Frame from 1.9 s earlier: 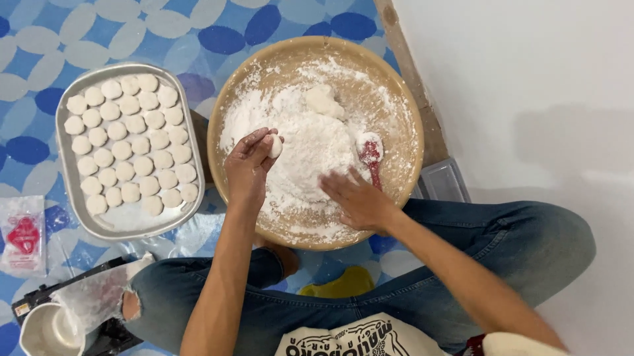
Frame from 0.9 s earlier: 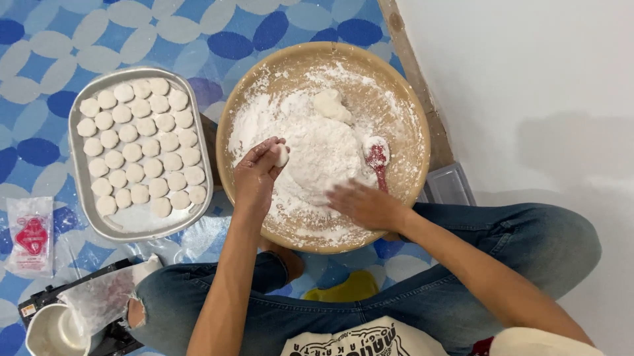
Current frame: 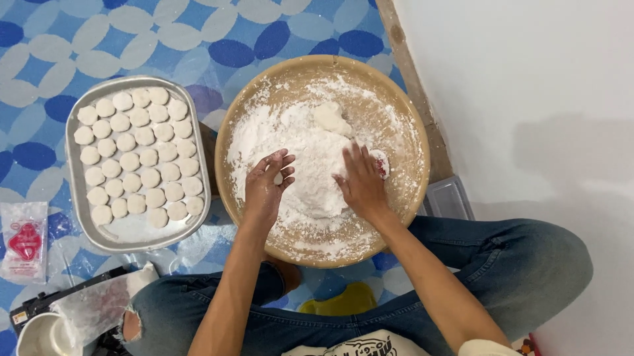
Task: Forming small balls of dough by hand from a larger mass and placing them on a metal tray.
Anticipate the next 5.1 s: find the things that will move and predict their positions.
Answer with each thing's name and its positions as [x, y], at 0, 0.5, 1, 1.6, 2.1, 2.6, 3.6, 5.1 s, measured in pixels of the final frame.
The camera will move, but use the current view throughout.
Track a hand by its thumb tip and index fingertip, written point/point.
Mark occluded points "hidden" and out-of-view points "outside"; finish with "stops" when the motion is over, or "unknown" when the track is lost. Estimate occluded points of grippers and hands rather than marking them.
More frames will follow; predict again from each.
small white dough disc: [277, 176] [284, 173] [322, 175] [326, 168] [320, 162] [328, 181] [324, 178] [153, 192]
left hand: [276, 156]/[283, 151] [289, 159]/[293, 151] [310, 159]/[320, 143] [319, 177]/[314, 165] [313, 162]/[311, 151] [325, 188]/[320, 177] [316, 178]/[315, 171] [151, 196]/[144, 194]
right hand: [335, 173]/[344, 149] [338, 173]/[350, 148] [314, 188]/[328, 164] [336, 160]/[338, 154] [326, 175]/[333, 151] [327, 184]/[333, 172] [329, 174]/[345, 142] [162, 191]/[161, 178]

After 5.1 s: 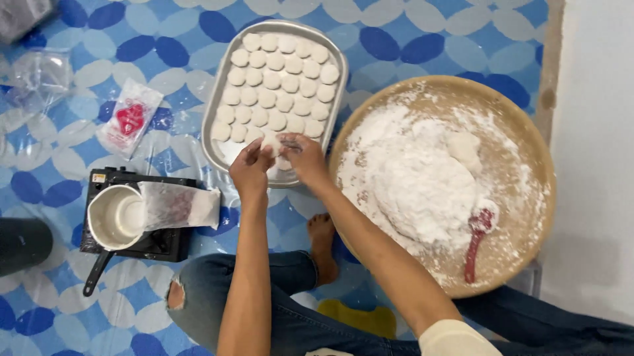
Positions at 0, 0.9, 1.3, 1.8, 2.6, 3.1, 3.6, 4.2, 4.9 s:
small white dough disc: [270, 145] [243, 155] [246, 163] [249, 174] stops
large lump of white dough: [465, 151] [465, 151] [465, 151] [456, 159] [455, 212] [461, 213] [481, 251] [511, 253] [511, 267]
left hand: [268, 148]/[259, 142] [237, 162]/[232, 151] [279, 149]/[273, 141] [403, 163]/[406, 168] [453, 213]/[453, 202] [470, 226]/[463, 201] [464, 201]/[480, 237] [505, 241]/[484, 258] [492, 273]/[510, 218]
right hand: [280, 149]/[283, 136] [268, 156]/[265, 145] [478, 166]/[490, 161] [453, 175]/[465, 167] [497, 193]/[464, 193] [482, 226]/[475, 213] [509, 249]/[500, 224] [628, 212]/[552, 202] [627, 215]/[583, 258]

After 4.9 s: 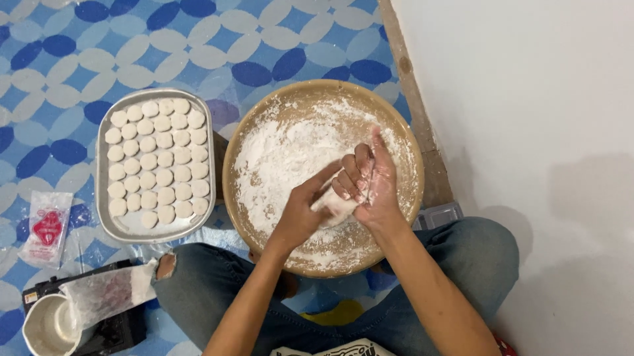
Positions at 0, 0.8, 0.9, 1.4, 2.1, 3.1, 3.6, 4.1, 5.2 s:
large lump of white dough: [338, 203] [330, 201] [331, 200] [333, 189] [327, 190] [324, 202] [311, 181] [305, 187] [294, 202]
left hand: [335, 214]/[341, 166] [310, 171]/[336, 177] [340, 218]/[347, 202] [332, 198]/[326, 177] [307, 177]/[331, 168] [330, 188]/[334, 191] [281, 216]/[306, 172] [265, 198]/[288, 147] [196, 162]/[250, 196]
right hand: [384, 129]/[372, 173] [369, 129]/[350, 164] [370, 131]/[323, 121] [376, 130]/[348, 138] [320, 138]/[326, 148] [365, 147]/[320, 129] [333, 189]/[322, 135] [343, 166]/[334, 114] [338, 177]/[292, 177]

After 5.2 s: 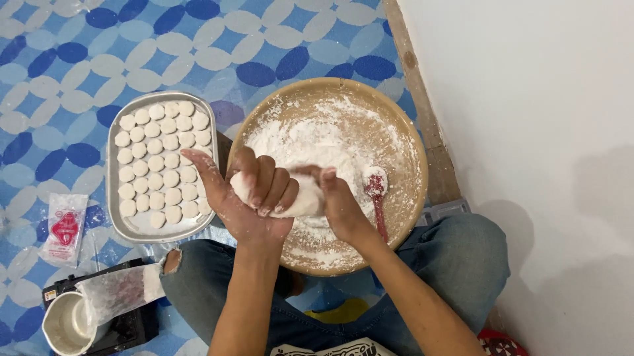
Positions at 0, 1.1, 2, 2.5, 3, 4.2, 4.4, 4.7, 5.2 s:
large lump of white dough: [287, 196] [289, 174] [273, 171] [293, 206] [326, 197] [348, 209] [355, 217] [355, 198] [364, 181]
left hand: [186, 158]/[241, 190] [253, 160]/[281, 140] [237, 192]/[276, 142] [250, 221]/[268, 146] [310, 195]/[280, 148] [352, 247]/[349, 200] [331, 219]/[367, 214] [307, 178]/[354, 220] [360, 247]/[376, 210]
right hand: [335, 169]/[292, 170] [300, 202]/[309, 185] [299, 271]/[290, 179] [338, 217]/[324, 148] [367, 176]/[338, 132] [348, 138]/[351, 148] [364, 146]/[353, 151] [417, 95]/[328, 145] [403, 75]/[349, 120]

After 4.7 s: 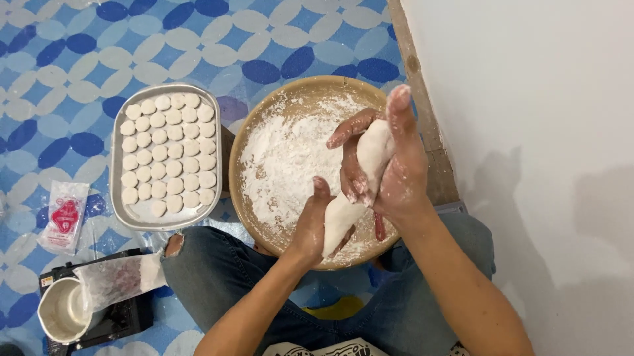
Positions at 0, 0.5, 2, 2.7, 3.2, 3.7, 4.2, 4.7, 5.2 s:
large lump of white dough: [355, 196] [364, 180] [361, 173] [367, 181] [368, 181] [368, 185] [364, 189] [342, 198] [312, 230]
left hand: [308, 176]/[352, 219] [357, 245]/[374, 210] [367, 247]/[373, 227] [338, 221]/[365, 217] [338, 241]/[372, 219] [348, 216]/[374, 210] [335, 234]/[369, 222] [326, 241]/[359, 219] [299, 232]/[321, 235]
right hand: [417, 98]/[332, 142] [404, 79]/[352, 120] [367, 112]/[330, 152] [387, 113]/[346, 144] [405, 99]/[358, 131] [399, 100]/[357, 132] [408, 102]/[362, 137] [392, 124]/[342, 119] [345, 202]/[342, 188]

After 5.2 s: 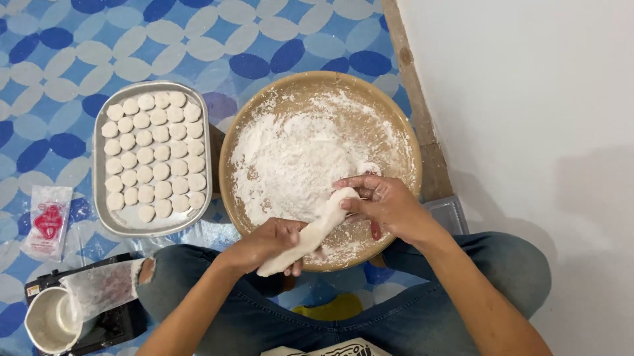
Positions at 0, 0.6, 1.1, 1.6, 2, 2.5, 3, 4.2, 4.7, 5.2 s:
large lump of white dough: [311, 233] [325, 163] [309, 159] [313, 181] [311, 153] [318, 159] [321, 188] [304, 174] [290, 179] [301, 173]
left hand: [298, 236]/[319, 238] [309, 194]/[308, 162] [301, 154]/[295, 137] [318, 204]/[301, 180] [314, 156]/[295, 138] [312, 152]/[296, 134] [316, 223]/[304, 194] [298, 185]/[282, 164] [281, 193]/[276, 183] [285, 192]/[282, 177]
right hand: [345, 204]/[341, 189] [349, 172]/[350, 156] [311, 153]/[313, 137] [324, 204]/[322, 177] [319, 153]/[319, 132] [325, 151]/[327, 131] [341, 216]/[338, 186] [312, 163]/[320, 143] [302, 178]/[294, 173] [321, 178]/[312, 162]

